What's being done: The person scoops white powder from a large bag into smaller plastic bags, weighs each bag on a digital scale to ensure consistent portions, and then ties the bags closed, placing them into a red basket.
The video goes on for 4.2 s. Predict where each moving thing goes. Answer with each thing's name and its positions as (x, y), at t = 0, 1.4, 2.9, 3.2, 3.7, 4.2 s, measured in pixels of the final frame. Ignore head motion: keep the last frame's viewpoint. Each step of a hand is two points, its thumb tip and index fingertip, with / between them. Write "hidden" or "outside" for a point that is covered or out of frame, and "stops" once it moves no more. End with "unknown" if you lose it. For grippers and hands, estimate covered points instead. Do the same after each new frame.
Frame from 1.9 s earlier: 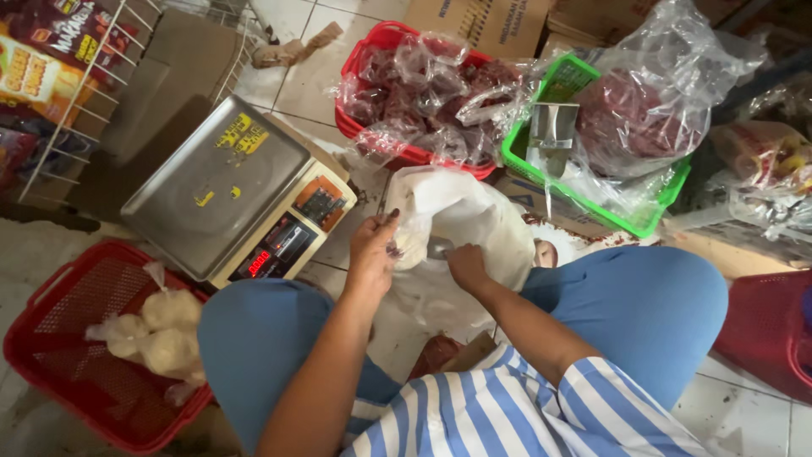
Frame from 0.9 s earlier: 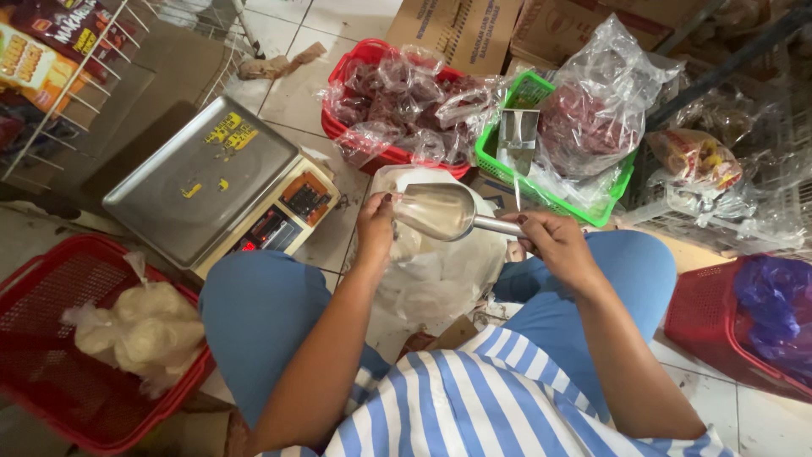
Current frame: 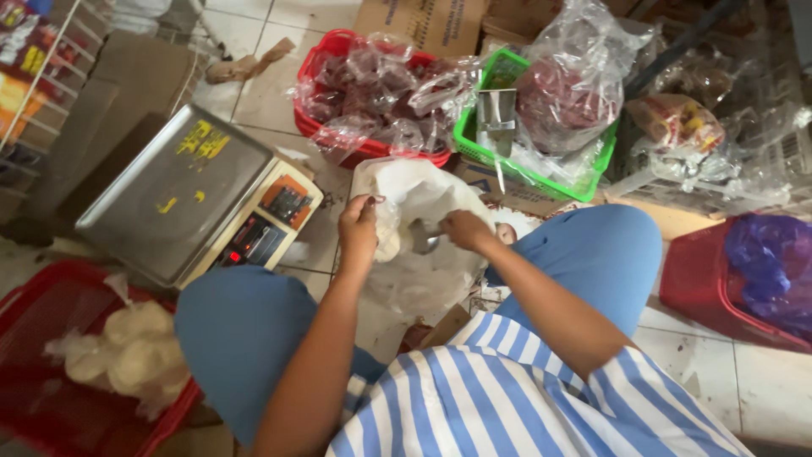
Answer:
metal scoop with rounded bowl: (425, 236) (400, 240) stops
small clear bag of white powder: (386, 235) (437, 271) stops
left hand: (371, 201)/(380, 201) (431, 238)/(452, 246) (433, 254)/(442, 258) stops
right hand: (441, 229)/(443, 228) (419, 212)/(418, 224) (415, 233)/(407, 240) stops

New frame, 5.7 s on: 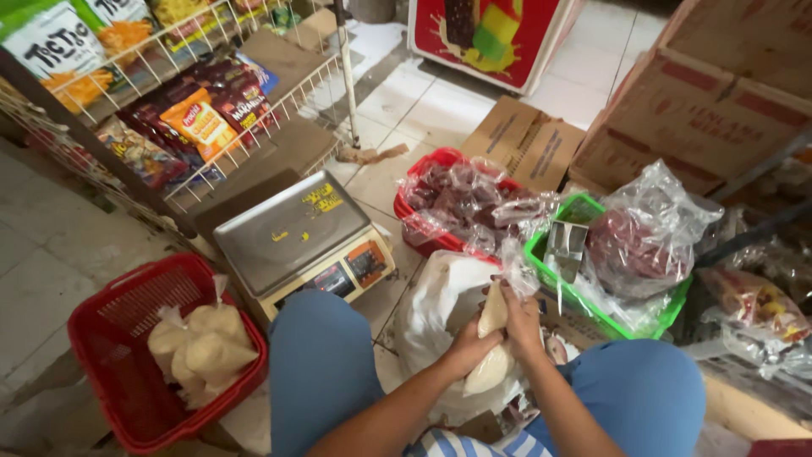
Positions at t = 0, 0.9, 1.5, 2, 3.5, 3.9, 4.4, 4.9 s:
small clear bag of white powder: (491, 338) (424, 293) (269, 210) (277, 218) (284, 223) (277, 224) (295, 222) (295, 222)
large white sack: (447, 328) (447, 328) (447, 328) (447, 328) (447, 328) (447, 328) (447, 328) (461, 318)
left hand: (502, 331)/(502, 311) (389, 261)/(386, 238) (277, 210)/(275, 211) (300, 252)/(283, 239) (306, 278)/(300, 277) (307, 274)/(291, 268) (380, 295)/(362, 289) (423, 328)/(407, 317)
right hand: (505, 287)/(494, 286) (423, 275)/(403, 268) (298, 228)/(290, 220) (316, 257)/(304, 227) (329, 272)/(333, 251) (403, 299)/(396, 288) (476, 319)/(473, 314) (442, 335)/(448, 341)

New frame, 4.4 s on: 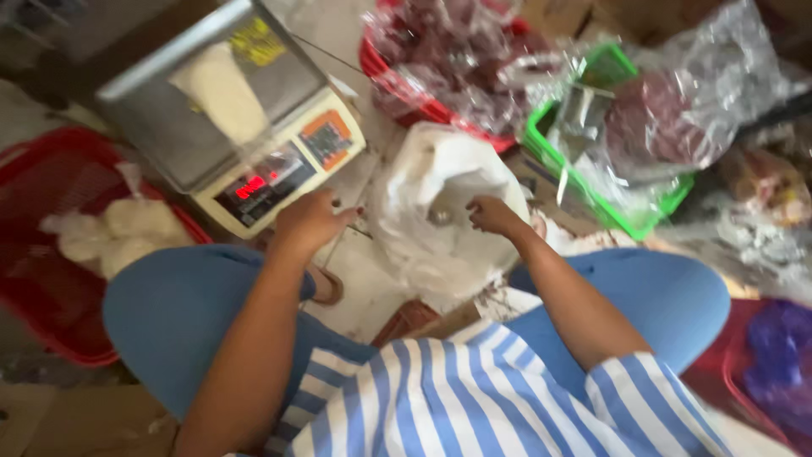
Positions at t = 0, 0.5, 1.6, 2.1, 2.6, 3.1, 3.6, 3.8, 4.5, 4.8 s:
metal scoop with rounded bowl: (441, 212) (440, 229) (443, 221) (441, 217) (459, 216) (469, 252) (364, 221) (324, 204) (263, 128) (271, 138)
small clear bag of white powder: (225, 95) (225, 95) (225, 95) (225, 95) (225, 95) (220, 128) (224, 126) stops
large white sack: (444, 213) (456, 217) (446, 219) (440, 224) (447, 228) (448, 241) stops
left hand: (361, 212)/(337, 201) (415, 238)/(395, 226) (423, 248)/(414, 206) (417, 243)/(405, 205) (423, 244)/(408, 213) (306, 200)/(270, 186) (283, 211)/(258, 210) (273, 207)/(268, 212) (261, 179)/(263, 187) (265, 181)/(269, 189)
right hand: (473, 218)/(469, 210) (432, 234)/(439, 238) (442, 232)/(441, 243) (442, 232)/(438, 235) (461, 229)/(453, 236) (475, 274)/(464, 282) (396, 229)/(404, 238) (362, 205)/(373, 216) (285, 122)/(303, 116) (293, 134)/(312, 123)

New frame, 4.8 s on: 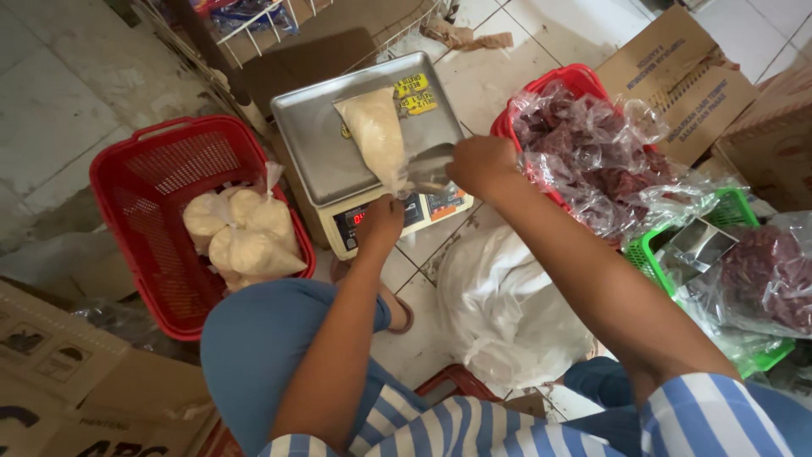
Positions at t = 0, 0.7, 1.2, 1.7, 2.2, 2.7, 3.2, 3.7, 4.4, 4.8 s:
metal scoop with rounded bowl: (430, 169) (536, 288) (575, 312) (547, 296) (541, 295) (534, 291) (540, 281) (560, 287) (503, 277) (445, 229)
large white sack: (510, 305) (510, 305) (510, 305) (534, 300) (524, 302) (530, 296) (528, 286) (522, 288) (509, 293) (509, 293)
left hand: (397, 200)/(394, 207) (422, 231)/(399, 226) (505, 305)/(500, 282) (538, 317)/(567, 291) (550, 276)/(549, 248) (561, 280)/(562, 267) (554, 259)/(560, 245) (539, 250)/(537, 236) (442, 251)/(430, 248) (402, 215)/(373, 210)
right hand: (449, 171)/(466, 166) (567, 297)/(561, 308) (580, 314)/(585, 326) (531, 305)/(535, 311) (523, 306)/(527, 315) (522, 295)/(520, 302) (526, 295)/(521, 299) (543, 314)/(535, 319) (521, 293)/(518, 302) (480, 233)/(479, 244)

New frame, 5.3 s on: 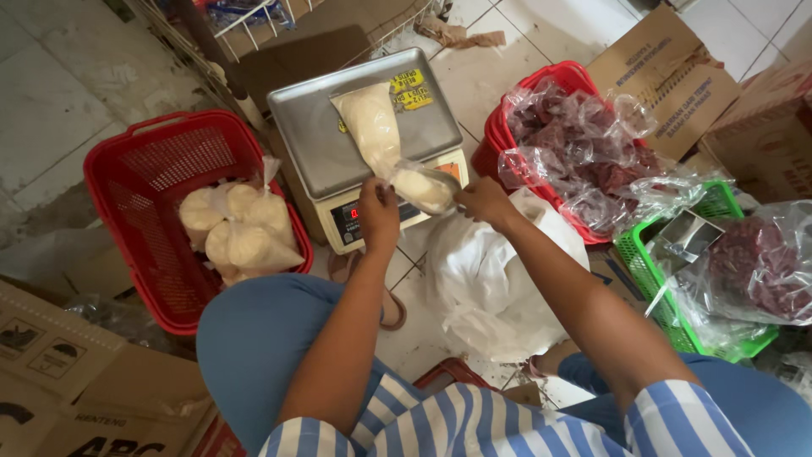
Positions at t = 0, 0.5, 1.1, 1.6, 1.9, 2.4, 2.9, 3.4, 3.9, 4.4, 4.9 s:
metal scoop with rounded bowl: (428, 189) (429, 175) (477, 214) (539, 285) (539, 297) stops
small clear bag of white powder: (372, 129) (372, 128) (376, 130) (368, 129) (374, 131) (461, 283) (564, 280) (566, 301) (553, 304) (506, 304) (545, 267)
left hand: (393, 188)/(387, 187) (390, 189)/(383, 179) (414, 201)/(385, 186) (411, 197)/(394, 197) (395, 181)/(393, 176) (517, 224)/(514, 235) (613, 269)/(608, 278) (609, 290)/(608, 269) (619, 280)/(610, 290) (572, 284)/(554, 297) (581, 258)/(580, 246)
right hand: (457, 196)/(460, 205) (445, 182)/(455, 191) (505, 233)/(499, 240) (554, 293)/(553, 304) (534, 297)/(539, 278) (533, 299)/(552, 243) (603, 281)/(594, 265) (639, 275)/(634, 271) (702, 238)/(697, 243) (625, 295)/(617, 283) (641, 274)/(629, 293)

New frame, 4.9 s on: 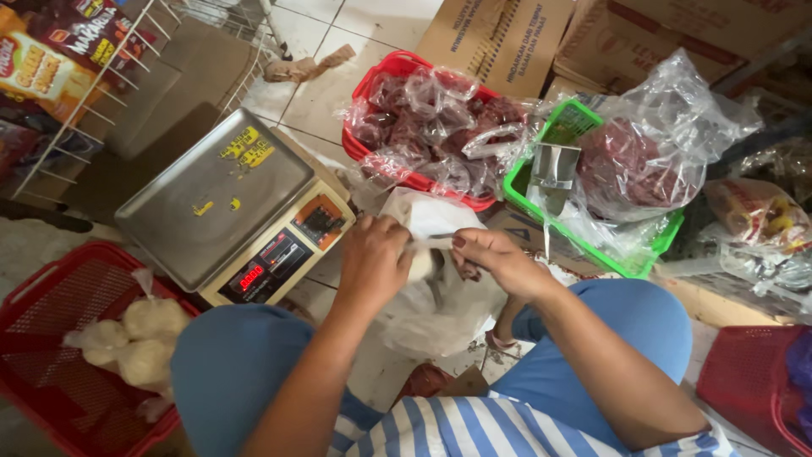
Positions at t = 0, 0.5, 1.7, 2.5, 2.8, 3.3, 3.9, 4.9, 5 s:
small clear bag of white powder: (417, 263) (418, 241) (416, 250) (429, 260) (427, 268) (429, 260) stops
left hand: (411, 252)/(404, 242) (408, 218)/(409, 217) (412, 235)/(405, 226) (425, 241)/(420, 233) (422, 230)/(420, 233) (422, 231)/(422, 226) (427, 241)/(426, 230) stops
right hand: (461, 245)/(462, 264) (419, 279)/(421, 292) (423, 254)/(422, 239) (439, 241)/(438, 236) (435, 249)/(435, 244) (444, 248)/(440, 236) (439, 241)/(441, 231) stops

